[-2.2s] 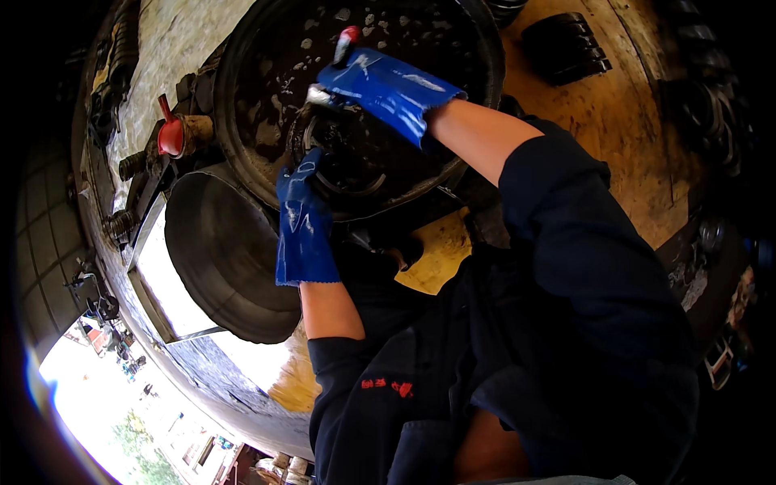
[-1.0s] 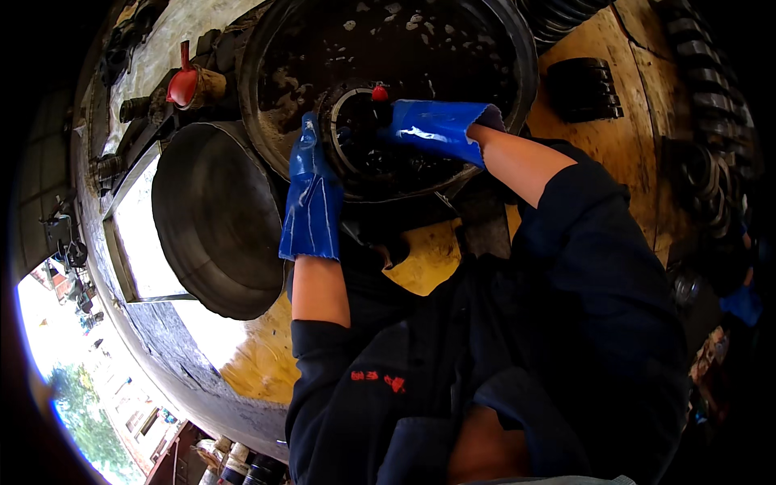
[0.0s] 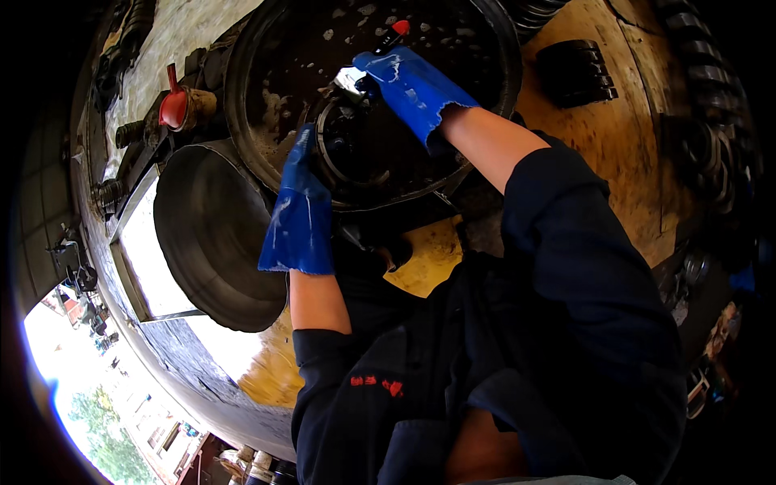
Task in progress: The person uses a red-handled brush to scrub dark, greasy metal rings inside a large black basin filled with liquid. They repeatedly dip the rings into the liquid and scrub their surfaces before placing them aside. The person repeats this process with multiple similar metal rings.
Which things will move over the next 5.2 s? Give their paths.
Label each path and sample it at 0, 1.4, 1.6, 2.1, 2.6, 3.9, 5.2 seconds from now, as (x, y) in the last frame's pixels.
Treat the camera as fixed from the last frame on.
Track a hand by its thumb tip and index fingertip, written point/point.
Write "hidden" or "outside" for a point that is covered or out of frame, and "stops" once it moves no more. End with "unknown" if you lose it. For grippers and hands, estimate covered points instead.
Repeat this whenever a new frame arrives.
red-tipped cleaning brush: (375, 58) (428, 77) (425, 79) (402, 52) (377, 27) stops
greasy metal ring: (356, 138) (340, 125) (345, 130) (349, 140) (381, 133) (391, 139) (380, 147)
left hand: (301, 124)/(316, 118) (305, 135)/(314, 129) (327, 124)/(329, 116) (387, 137)/(375, 108) (361, 149)/(357, 128) (328, 135)/(329, 135) (325, 155)/(325, 150)
right hand: (367, 63)/(367, 76) (416, 84)/(420, 93) (418, 56)/(435, 61) (335, 146)/(324, 136) (401, 134)/(407, 108) (409, 122)/(396, 106) (388, 120)/(382, 112)

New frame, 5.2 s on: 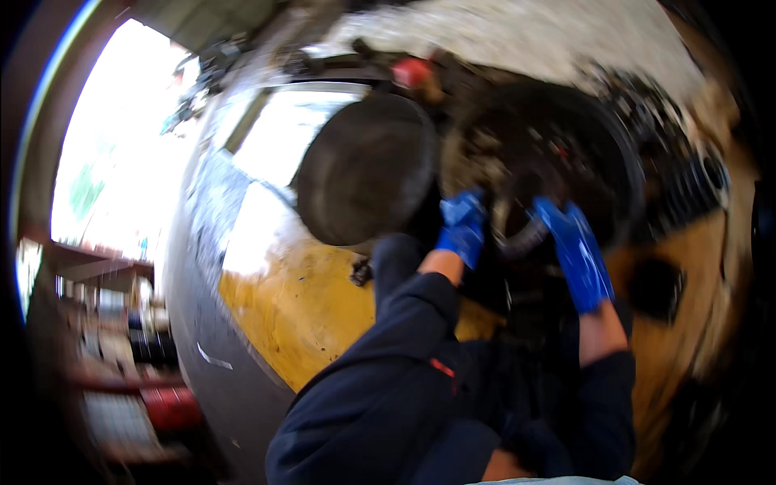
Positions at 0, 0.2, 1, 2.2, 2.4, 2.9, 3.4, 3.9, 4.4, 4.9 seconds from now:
greasy metal ring: (525, 215) (532, 207) (527, 203) (562, 191) (566, 191) (571, 196) (570, 194) (574, 197) (571, 195) (566, 190)
left hand: (481, 198)/(483, 196) (486, 199)/(488, 192) (480, 199)/(480, 190) (469, 205)/(470, 189) (473, 208)/(475, 190) (472, 215)/(474, 192) (469, 214)/(469, 187) (478, 217)/(480, 196) (465, 208)/(468, 187) (451, 202)/(449, 184)
right hand: (543, 203)/(540, 200) (547, 203)/(542, 207) (529, 199)/(530, 204) (542, 210)/(541, 190) (544, 213)/(542, 195) (546, 221)/(541, 208) (544, 239)/(538, 230) (554, 215)/(546, 210) (555, 211)/(545, 209) (550, 210)/(538, 213)

